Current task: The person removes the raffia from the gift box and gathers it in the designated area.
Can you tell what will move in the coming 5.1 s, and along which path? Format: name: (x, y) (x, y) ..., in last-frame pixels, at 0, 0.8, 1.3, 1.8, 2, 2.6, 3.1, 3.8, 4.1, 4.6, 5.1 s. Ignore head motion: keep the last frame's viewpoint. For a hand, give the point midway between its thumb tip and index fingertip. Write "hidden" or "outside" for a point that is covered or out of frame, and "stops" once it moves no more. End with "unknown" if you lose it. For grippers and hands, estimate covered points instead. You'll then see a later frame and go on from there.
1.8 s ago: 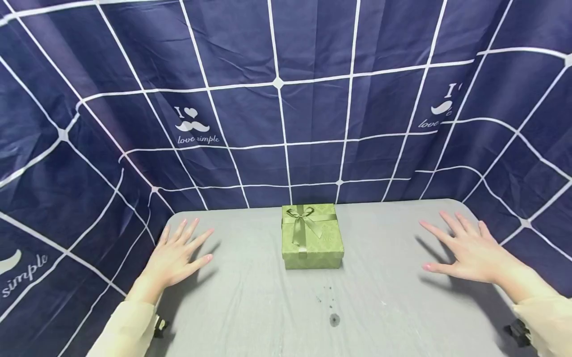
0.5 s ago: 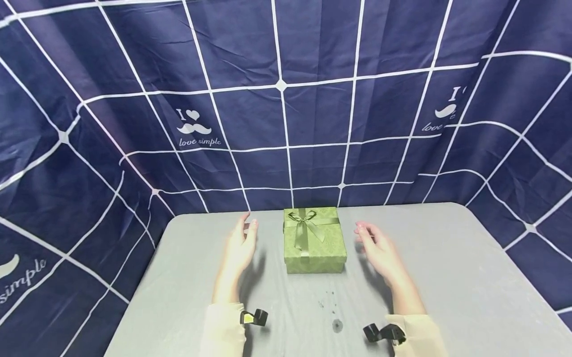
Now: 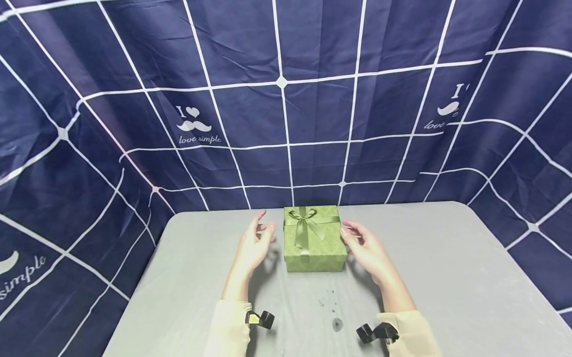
left hand: (278, 218) (292, 230) (294, 231) stops

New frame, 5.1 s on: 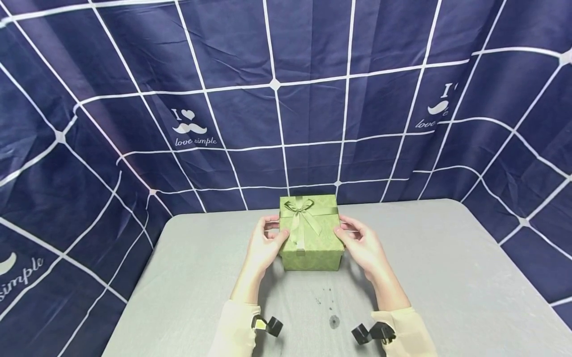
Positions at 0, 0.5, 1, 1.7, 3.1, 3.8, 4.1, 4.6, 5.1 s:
green gift box lid with ribbon bow: (310, 223) (310, 221) (311, 216) (311, 208) (314, 217) (310, 215) (308, 212) (279, 214) (248, 212)
left hand: (292, 226) (289, 222) (288, 220) (287, 216) (289, 216) (285, 214) (283, 210) (256, 214) (226, 213)
right hand: (347, 224) (348, 221) (351, 219) (355, 214) (356, 214) (353, 216) (349, 214) (318, 216) (285, 215)

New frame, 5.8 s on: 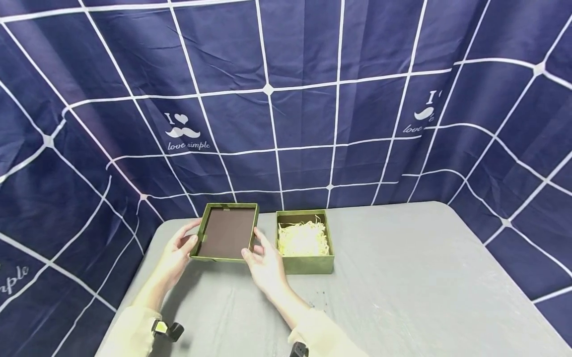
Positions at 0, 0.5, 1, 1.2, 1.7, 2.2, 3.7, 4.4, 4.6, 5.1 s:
green gift box lid with ribbon bow: (226, 232) (227, 242) stops
bunch of pale yellow raffia: (302, 239) (302, 239) (302, 239) (302, 239) (302, 239) (302, 239) (302, 239) (302, 239) (290, 223) (285, 225)
left hand: (208, 229) (207, 241) (212, 245) (211, 246) (211, 245) (209, 227) (289, 234) stops
right hand: (256, 240) (257, 245) (260, 252) (260, 251) (261, 251) (257, 241) (307, 229) (302, 233) (303, 236) (297, 239)

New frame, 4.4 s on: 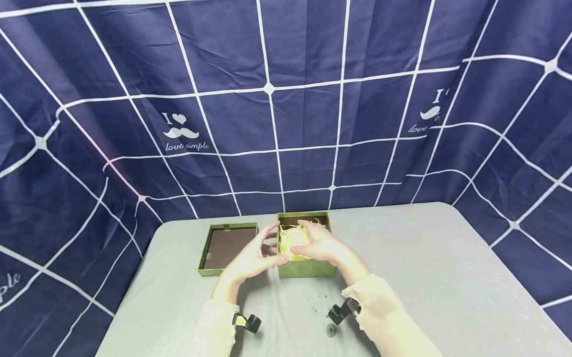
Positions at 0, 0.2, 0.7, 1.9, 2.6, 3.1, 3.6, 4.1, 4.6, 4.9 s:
bunch of pale yellow raffia: (295, 241) (295, 240) (292, 240) (290, 244) (291, 241) (294, 236) (299, 233) (301, 225) (305, 215) (316, 208)
right hand: (304, 236) (305, 238) (299, 241) (291, 248) (296, 245) (298, 234) (304, 228) (309, 216) (313, 206) (325, 199)

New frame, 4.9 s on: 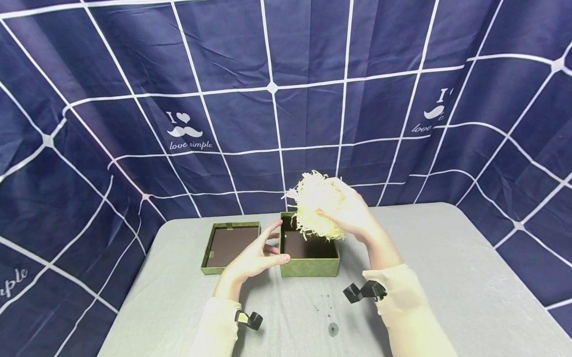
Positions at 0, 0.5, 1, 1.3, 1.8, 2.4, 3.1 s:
bunch of pale yellow raffia: (319, 205) (347, 204) (375, 209) (377, 219) (378, 234) (377, 243) (382, 244)
right hand: (327, 198) (358, 196) (385, 201) (388, 211) (388, 224) (386, 236) (393, 237)

